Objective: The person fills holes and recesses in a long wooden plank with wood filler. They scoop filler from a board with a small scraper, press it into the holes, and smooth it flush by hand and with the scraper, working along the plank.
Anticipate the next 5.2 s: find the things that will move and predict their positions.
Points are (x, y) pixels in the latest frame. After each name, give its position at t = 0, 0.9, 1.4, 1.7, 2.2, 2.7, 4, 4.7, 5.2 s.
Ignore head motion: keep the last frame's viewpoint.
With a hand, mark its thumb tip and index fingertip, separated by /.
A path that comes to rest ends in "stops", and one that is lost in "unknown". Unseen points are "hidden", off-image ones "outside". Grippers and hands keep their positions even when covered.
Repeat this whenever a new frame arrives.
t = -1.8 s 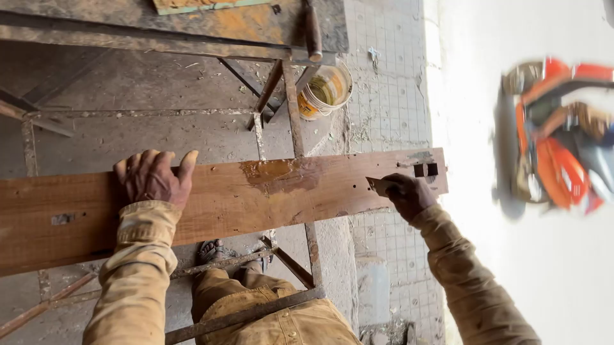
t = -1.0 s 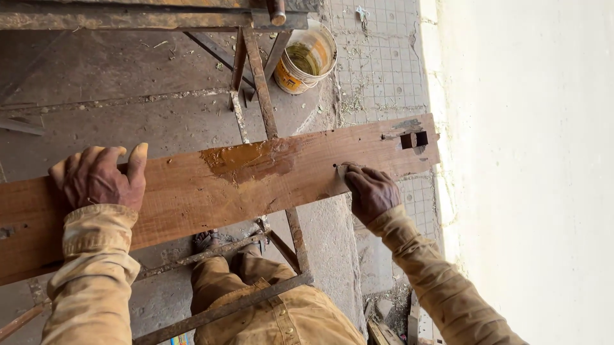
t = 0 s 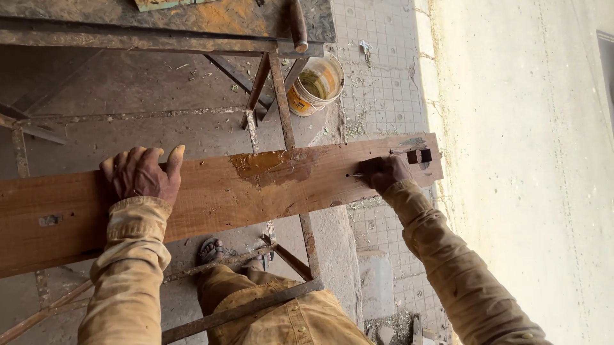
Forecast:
small flat metal scraper: (368, 170) (357, 180) (362, 176) (361, 175) (369, 166) (351, 175) (345, 191) (356, 163) (345, 173)
left hand: (182, 150)/(160, 160) (181, 147)/(159, 156) (181, 142)/(159, 153) (177, 139)/(155, 148) (181, 143)/(157, 150) (178, 140)/(156, 145) (178, 143)/(157, 157) (186, 142)/(162, 151) (184, 145)/(162, 154)
right hand: (358, 174)/(356, 167) (364, 188)/(358, 177) (371, 181)/(359, 176) (368, 182)/(358, 178) (356, 175)/(357, 165) (360, 178)/(347, 176) (349, 189)/(337, 189) (351, 168)/(345, 161) (350, 175)/(341, 170)

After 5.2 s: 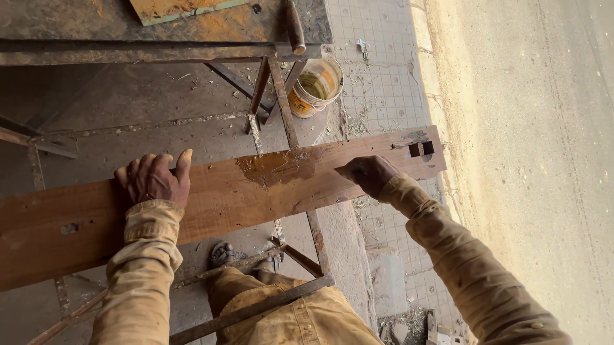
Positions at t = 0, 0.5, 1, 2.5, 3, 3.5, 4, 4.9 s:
small flat metal scraper: (347, 172) (351, 179) (348, 180) (359, 183) (370, 180) (357, 180) (359, 184) (361, 166)
left hand: (190, 155)/(170, 165) (187, 157)/(166, 170) (188, 157)/(168, 170) (180, 160)/(161, 169) (178, 160)/(159, 171) (181, 159)/(161, 172) (181, 158)/(161, 170) (181, 160)/(162, 179)
right hand: (352, 174)/(344, 170) (357, 183)/(350, 172) (354, 187)/(349, 182) (374, 180)/(355, 190) (379, 181)/(370, 178) (363, 188)/(356, 180) (364, 191)/(356, 186) (359, 170)/(367, 179)

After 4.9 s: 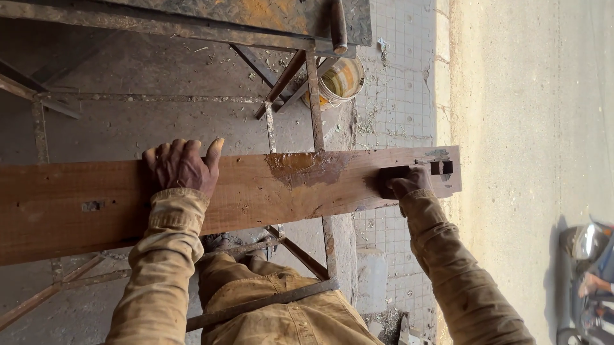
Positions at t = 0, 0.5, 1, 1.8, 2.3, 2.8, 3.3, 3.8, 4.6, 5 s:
small flat metal scraper: (392, 176) (381, 171) (401, 183) (376, 194) (388, 192) (391, 197) (409, 202) (434, 215) (440, 184) (453, 214)
left hand: (222, 143)/(198, 158) (224, 141)/(199, 158) (225, 137)/(201, 145) (221, 139)/(199, 159) (222, 141)/(199, 149) (222, 139)/(198, 152) (223, 139)/(200, 145) (221, 130)/(202, 147) (224, 128)/(205, 143) (226, 122)/(208, 138)
right hand: (389, 179)/(397, 190) (383, 182)/(387, 185) (409, 188)/(399, 177) (385, 202)/(377, 196) (393, 196)/(379, 185) (396, 203)/(382, 194) (413, 207)/(408, 202) (437, 215)/(434, 210) (446, 185)/(440, 180) (454, 212)/(452, 212)

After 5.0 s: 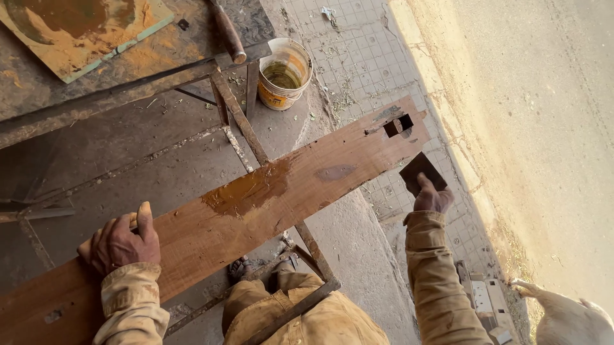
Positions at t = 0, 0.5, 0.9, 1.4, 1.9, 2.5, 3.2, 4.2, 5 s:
small flat metal scraper: (422, 175) (400, 171) (393, 168) (384, 172) (372, 189) (387, 161) (396, 176) (366, 145) (373, 145)
left hand: (145, 205)/(140, 225) (145, 203)/(139, 222) (142, 204)/(138, 228) (143, 208)/(138, 226) (135, 208)/(132, 233) (141, 215)/(140, 238) (145, 221)/(140, 243) (145, 235)/(142, 255) (149, 227)/(141, 252)
right hand: (421, 174)/(422, 173) (400, 167)/(396, 182) (391, 165)/(390, 164) (377, 172)/(379, 166) (380, 200)/(369, 189) (406, 170)/(385, 160) (407, 177)/(393, 171) (379, 155)/(363, 150) (380, 144)/(368, 146)

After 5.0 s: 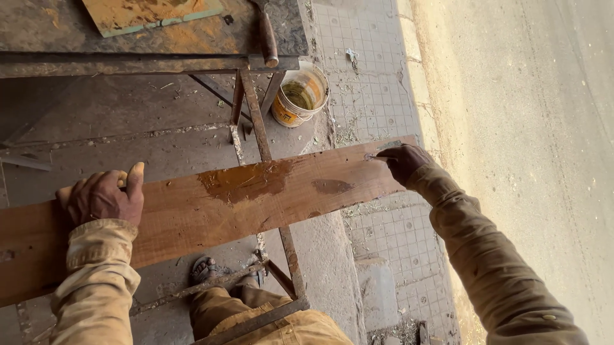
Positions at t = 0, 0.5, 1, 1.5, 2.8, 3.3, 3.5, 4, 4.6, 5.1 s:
small flat metal scraper: (381, 157) (375, 159) (375, 181) (365, 175) (198, 4) outside outside outside outside outside
left hand: (140, 170)/(123, 194) (142, 174)/(124, 188) (144, 167)/(129, 185) (152, 163)/(137, 179) (124, 31)/(101, 16) (131, 21)/outside (128, 18)/outside (124, 15)/outside (127, 18)/outside (127, 19)/outside
right hand: (388, 157)/(376, 157) (385, 165)/(372, 161) (378, 185)/(367, 181) (380, 167)/(372, 167) outside/(208, 10) outside outside outside outside outside

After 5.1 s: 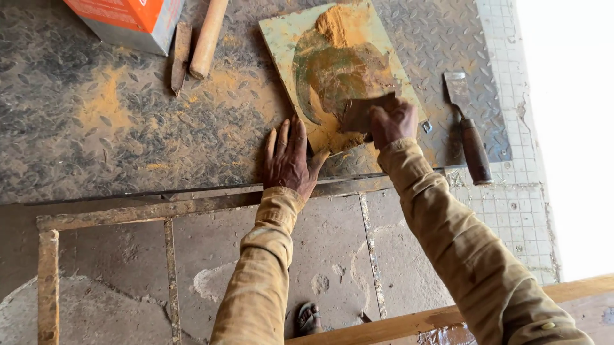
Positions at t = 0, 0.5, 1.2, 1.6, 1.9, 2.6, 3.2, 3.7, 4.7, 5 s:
small flat metal scraper: (367, 113) (362, 114) (324, 86) (413, 84) (411, 85) (397, 78) (363, 65) (381, 83) (423, 162) (568, 317)
left hand: (329, 152)/(298, 118) (328, 151)/(298, 117) (329, 152)/(299, 119) (329, 152)/(298, 119) (330, 152)/(298, 117) (332, 152)/(301, 117) (332, 149)/(302, 114) (331, 151)/(300, 115) (328, 160)/(306, 121) (327, 181)/(305, 148)
right hand: (373, 107)/(372, 113) (372, 112)/(367, 105) (332, 79)/(341, 77) (418, 73)/(417, 81) (417, 77)/(420, 83) (403, 75)/(414, 68) (378, 60)/(376, 54) (385, 75)/(387, 80) (439, 158)/(426, 157) (591, 331)/(572, 313)

